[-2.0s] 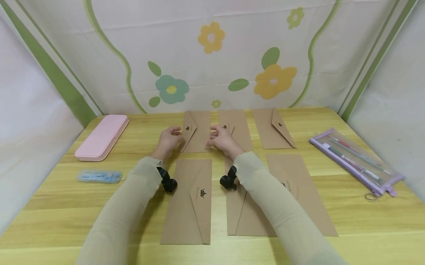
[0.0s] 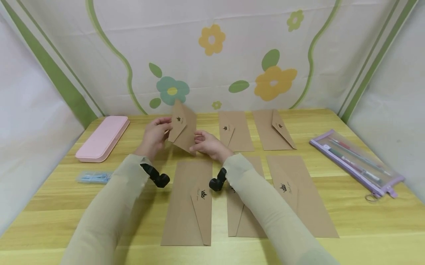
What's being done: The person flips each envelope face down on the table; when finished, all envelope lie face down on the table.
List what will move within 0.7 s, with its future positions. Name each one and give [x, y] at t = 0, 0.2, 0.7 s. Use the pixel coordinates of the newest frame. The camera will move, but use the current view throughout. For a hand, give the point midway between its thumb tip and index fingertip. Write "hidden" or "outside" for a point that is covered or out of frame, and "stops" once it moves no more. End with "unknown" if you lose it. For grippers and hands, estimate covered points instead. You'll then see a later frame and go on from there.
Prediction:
left hand: [171, 121] [174, 118] [184, 113]

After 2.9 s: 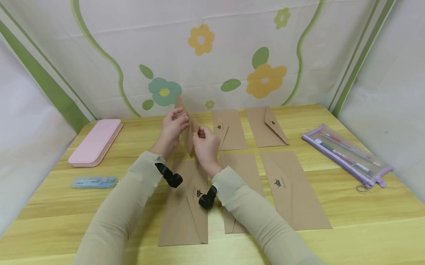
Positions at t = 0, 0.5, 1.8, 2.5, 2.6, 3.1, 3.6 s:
brown paper envelope: [186, 123] [191, 113] [188, 125] [189, 132] stops
left hand: [184, 112] [171, 124] [170, 138] [171, 144] [172, 144] [172, 147] [174, 132]
right hand: [193, 131] [202, 130] [201, 140] [201, 144] [201, 144] [201, 145] [205, 133]

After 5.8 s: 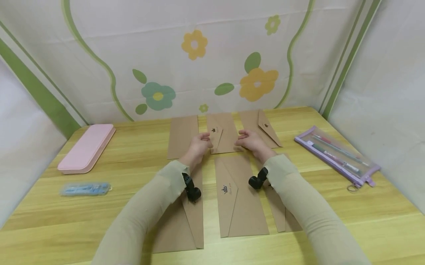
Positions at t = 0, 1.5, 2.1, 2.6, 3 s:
brown paper envelope: [222, 133] [201, 127] [209, 123] [212, 121] [212, 120]
left hand: [211, 139] [191, 126] [207, 118] [212, 117] [213, 117]
right hand: [237, 138] [212, 143] [213, 144] [213, 133] [212, 131]

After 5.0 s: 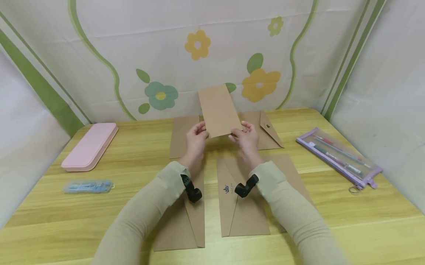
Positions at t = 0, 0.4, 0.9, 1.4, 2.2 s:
brown paper envelope: [219, 110] [221, 117] [224, 128] [225, 132] [224, 132]
left hand: [207, 128] [208, 132] [211, 141] [212, 144] [215, 141]
right hand: [236, 126] [239, 133] [241, 142] stops

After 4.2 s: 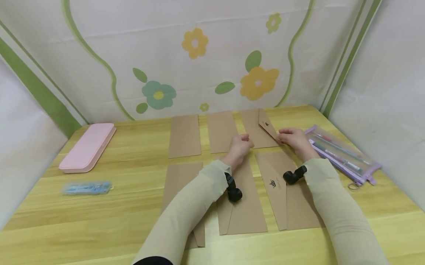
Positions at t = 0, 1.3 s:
brown paper envelope: [260, 128] [251, 126]
left hand: [252, 140] [244, 133]
right hand: [279, 133] [268, 135]

